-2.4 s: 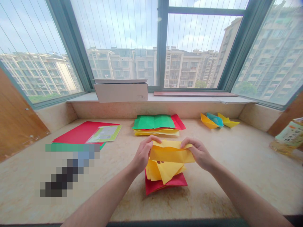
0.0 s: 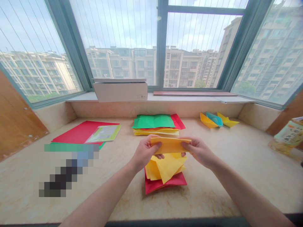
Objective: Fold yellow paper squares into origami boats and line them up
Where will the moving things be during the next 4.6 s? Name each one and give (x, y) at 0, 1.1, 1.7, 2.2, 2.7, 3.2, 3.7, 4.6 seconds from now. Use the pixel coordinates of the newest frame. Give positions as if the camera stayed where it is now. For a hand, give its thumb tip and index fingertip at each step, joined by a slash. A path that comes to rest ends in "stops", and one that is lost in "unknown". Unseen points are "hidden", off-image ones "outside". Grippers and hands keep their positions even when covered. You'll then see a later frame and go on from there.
folded yellow paper sheet: (170, 146) (170, 148) (174, 145) (174, 142) (174, 149) (175, 150) (175, 154) (182, 148)
left hand: (163, 143)/(162, 138) (164, 149)/(170, 143) (168, 157)/(172, 150) (172, 153)/(170, 152) (175, 161)/(173, 165) (173, 164)/(174, 167) (175, 165)/(173, 176) (182, 165)/(183, 168)
right hand: (182, 144)/(176, 140) (185, 141)/(180, 139) (181, 139)/(178, 135) (180, 140)/(179, 132) (176, 147)/(174, 146) (180, 144)/(177, 145) (181, 144)/(179, 144) (174, 150)/(166, 149)

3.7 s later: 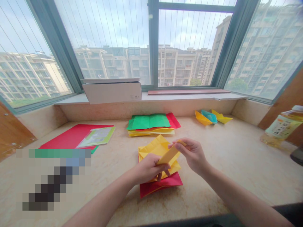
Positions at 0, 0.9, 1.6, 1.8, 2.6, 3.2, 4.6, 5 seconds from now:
folded yellow paper sheet: (170, 154) (176, 148) (169, 138) (167, 140) (160, 147) (168, 140) (174, 149) (173, 151)
left hand: (170, 166)/(169, 177) (177, 166)/(178, 169) (160, 144)/(161, 147) (158, 144)/(160, 152) (152, 140)/(159, 142) (164, 148)/(165, 149) (172, 162)/(169, 167) (171, 158)/(170, 167)
right hand: (175, 145)/(173, 145) (168, 151)/(160, 150) (180, 134)/(175, 135) (177, 137)/(170, 139) (171, 143)/(168, 153) (168, 147)/(162, 150) (180, 138)/(170, 143) (183, 138)/(171, 140)

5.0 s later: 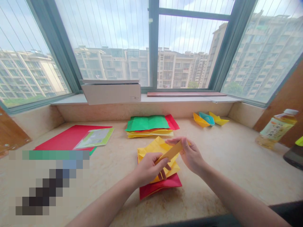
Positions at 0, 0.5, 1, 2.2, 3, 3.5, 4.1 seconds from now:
folded yellow paper sheet: (172, 152) (173, 152) (173, 151) (173, 143) (174, 142) (174, 143) (171, 149)
left hand: (171, 159)/(169, 169) (171, 159)/(169, 169) (171, 163)/(168, 169) (170, 157)/(168, 161) (167, 153)/(168, 167) (167, 153)/(167, 165) (167, 156)/(165, 167)
right hand: (183, 139)/(171, 141) (185, 135)/(174, 140) (188, 133)/(176, 136) (171, 145)/(163, 146) (169, 146)/(165, 150) (169, 147)/(166, 152) (186, 133)/(177, 136)

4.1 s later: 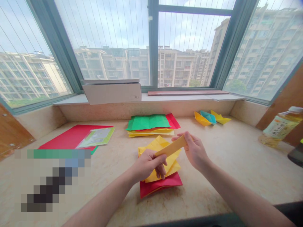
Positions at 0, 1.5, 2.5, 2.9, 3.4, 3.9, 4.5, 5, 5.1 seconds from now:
folded yellow paper sheet: (172, 148) (164, 153) (163, 162) (163, 163) (165, 166) (165, 163) (167, 161) (167, 165) (169, 170)
left hand: (168, 155)/(165, 166) (160, 147)/(163, 154) (165, 152)/(167, 154) (163, 149)/(166, 154) (158, 146)/(166, 155) (162, 147)/(168, 149) (165, 151)/(167, 146) (169, 159)/(172, 156) (167, 154)/(171, 158)
right hand: (186, 132)/(178, 135) (167, 150)/(163, 162) (167, 148)/(163, 147) (167, 152)/(161, 149) (171, 154)/(162, 152) (175, 149)/(165, 146) (171, 153)/(164, 139) (171, 145)/(172, 155) (169, 147)/(170, 156)

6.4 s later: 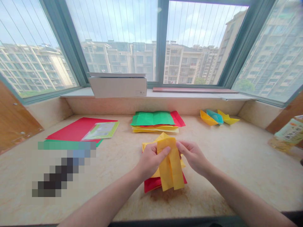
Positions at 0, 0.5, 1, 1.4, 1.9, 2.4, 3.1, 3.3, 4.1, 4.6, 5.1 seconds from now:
folded yellow paper sheet: (170, 163) (170, 163) (171, 165) (175, 166) (175, 162) (177, 163) (178, 164) (180, 168) (180, 168) (178, 162) (172, 150)
left hand: (173, 148)/(174, 152) (171, 147)/(173, 149) (169, 145)/(167, 145) (169, 145)/(170, 150) (165, 143)/(167, 149) (165, 143)/(166, 152) (168, 146)/(169, 150) (171, 149)/(171, 154) (172, 150)/(171, 154) (168, 145)/(168, 151) (162, 138)/(161, 141)
right hand: (177, 144)/(175, 154) (176, 143)/(174, 153) (174, 145)/(172, 153) (175, 143)/(173, 152) (173, 146)/(170, 154) (168, 155)/(167, 152) (175, 144)/(167, 149) (175, 146)/(168, 152) (174, 145)/(170, 152) (173, 148)/(168, 153) (174, 149)/(172, 150)

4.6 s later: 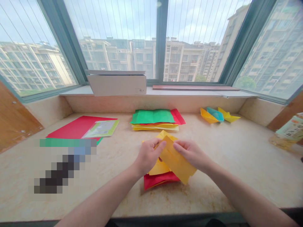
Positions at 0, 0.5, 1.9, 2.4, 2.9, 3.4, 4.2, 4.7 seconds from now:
folded yellow paper sheet: (177, 160) (172, 148) (166, 154) (164, 152) (160, 153) (161, 143) (178, 125) (183, 122)
left hand: (167, 142)/(168, 148) (162, 136)/(160, 139) (168, 142)/(172, 140) (163, 137)/(165, 143) (153, 134)/(165, 139) (156, 133)/(165, 130) (171, 167)/(172, 165) (167, 188)/(173, 172)
right hand: (173, 146)/(168, 151) (174, 147)/(172, 147) (173, 142)/(169, 144) (170, 149)/(168, 142) (166, 160)/(157, 148) (167, 147)/(165, 141) (180, 130)/(179, 129) (184, 128)/(180, 131)

